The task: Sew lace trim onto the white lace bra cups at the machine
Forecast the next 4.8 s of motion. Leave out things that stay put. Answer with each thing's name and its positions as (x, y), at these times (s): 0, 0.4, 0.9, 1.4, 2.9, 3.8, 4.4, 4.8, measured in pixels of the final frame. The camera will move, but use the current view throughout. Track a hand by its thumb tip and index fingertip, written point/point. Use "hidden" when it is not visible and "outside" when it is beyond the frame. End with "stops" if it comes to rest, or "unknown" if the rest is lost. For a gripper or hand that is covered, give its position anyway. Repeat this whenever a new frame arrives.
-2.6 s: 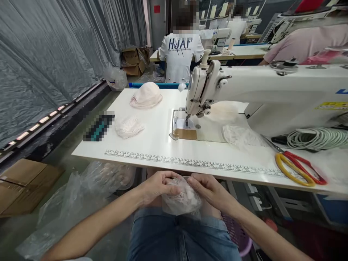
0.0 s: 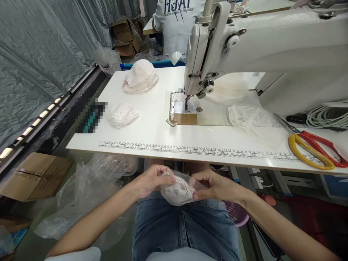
white lace bra cup with mesh lining: (179, 190) (184, 191) (184, 195) (175, 180) (177, 122) (179, 114) (174, 102) (175, 98)
left hand: (178, 180)/(174, 180) (180, 181)/(176, 180) (185, 185)/(182, 185) (187, 174)/(184, 173) (182, 103)/(184, 110) unknown
right hand: (194, 199)/(191, 197) (198, 201)/(195, 197) (194, 189)/(194, 198) (191, 173)/(188, 172) (196, 110)/(189, 118) (201, 110)/(190, 110) (197, 111)/(190, 116) (194, 111)/(190, 114)

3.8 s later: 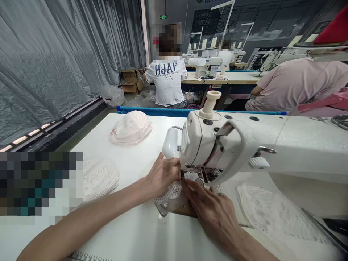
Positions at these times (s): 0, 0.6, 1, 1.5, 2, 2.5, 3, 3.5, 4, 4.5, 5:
white lace bra cup with mesh lining: (170, 191) (164, 174) (166, 169) (166, 178) (165, 256) outside hidden outside outside outside outside
right hand: (199, 194)/(185, 187) (195, 202)/(185, 201) (191, 202)/(185, 197) (189, 201)/(187, 193) (183, 226)/(182, 210) outside unknown

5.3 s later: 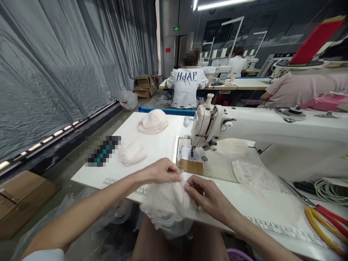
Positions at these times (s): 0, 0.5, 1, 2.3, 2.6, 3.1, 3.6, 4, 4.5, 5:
white lace bra cup with mesh lining: (170, 205) (177, 170) (178, 169) (182, 158) (183, 158) (181, 148) stops
left hand: (183, 180)/(181, 183) (191, 156)/(190, 159) (189, 152)/(188, 154) unknown
right hand: (187, 184)/(192, 194) (202, 162)/(192, 162) (203, 164)/(193, 163) (198, 166)/(194, 162) (197, 168)/(193, 162) (198, 167)/(194, 166) (198, 167)/(195, 165) (198, 167)/(194, 164) (197, 165)/(193, 161) (197, 163)/(193, 162)

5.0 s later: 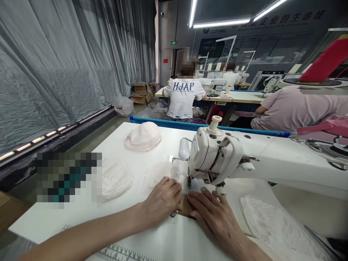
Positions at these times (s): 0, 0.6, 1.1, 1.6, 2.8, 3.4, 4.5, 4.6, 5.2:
white lace bra cup with mesh lining: (173, 174) (144, 234) outside outside outside (162, 204) (162, 191) stops
left hand: (185, 209)/(182, 199) outside/(137, 250) outside outside outside (181, 192)/(175, 183) (185, 197)/(187, 194) stops
right hand: (194, 208)/(189, 202) outside/(140, 256) outside unknown

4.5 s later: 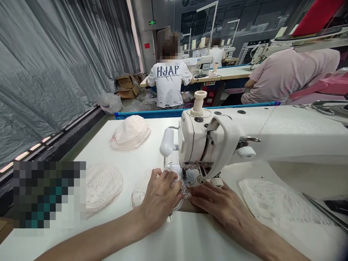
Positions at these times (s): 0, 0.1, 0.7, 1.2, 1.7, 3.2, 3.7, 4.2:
white lace bra cup with mesh lining: (155, 190) (156, 190) (155, 190) (157, 170) (159, 168) (158, 163) (150, 205) (210, 255)
stack of flat white lace and mesh pieces: (269, 203) (269, 203) (269, 203) (269, 203) (269, 203) (269, 203) (269, 203) (261, 196)
left hand: (181, 190)/(182, 186) (181, 191)/(183, 186) (183, 192)/(184, 185) (183, 178)/(179, 179) (180, 184)/(187, 186) (176, 177)/(184, 175) (163, 235)/(180, 212) outside
right hand: (205, 197)/(192, 204) (204, 197)/(192, 204) (202, 197)/(189, 200) (194, 193)/(187, 189) (195, 193)/(188, 189) (195, 191)/(188, 184) outside (293, 214)/(287, 220)

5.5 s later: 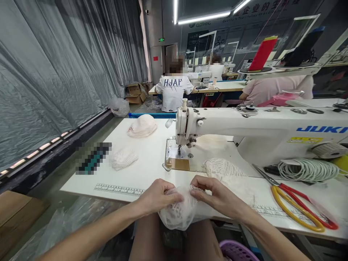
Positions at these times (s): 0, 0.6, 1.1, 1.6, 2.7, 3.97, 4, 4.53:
white lace bra cup with mesh lining: (179, 208) (185, 219) (183, 184) (179, 174) (180, 153) stops
left hand: (184, 198)/(171, 202) (181, 196)/(175, 203) (174, 164)/(178, 167) (175, 161)/(179, 162) (178, 158)/(177, 161) (176, 159)/(180, 163) (176, 159)/(179, 163) (178, 160)/(181, 161)
right hand: (190, 189)/(196, 196) (190, 185)/(195, 196) (186, 162)/(186, 164) (181, 165)/(183, 167) (184, 162)/(185, 163) (188, 163)/(183, 167) stops

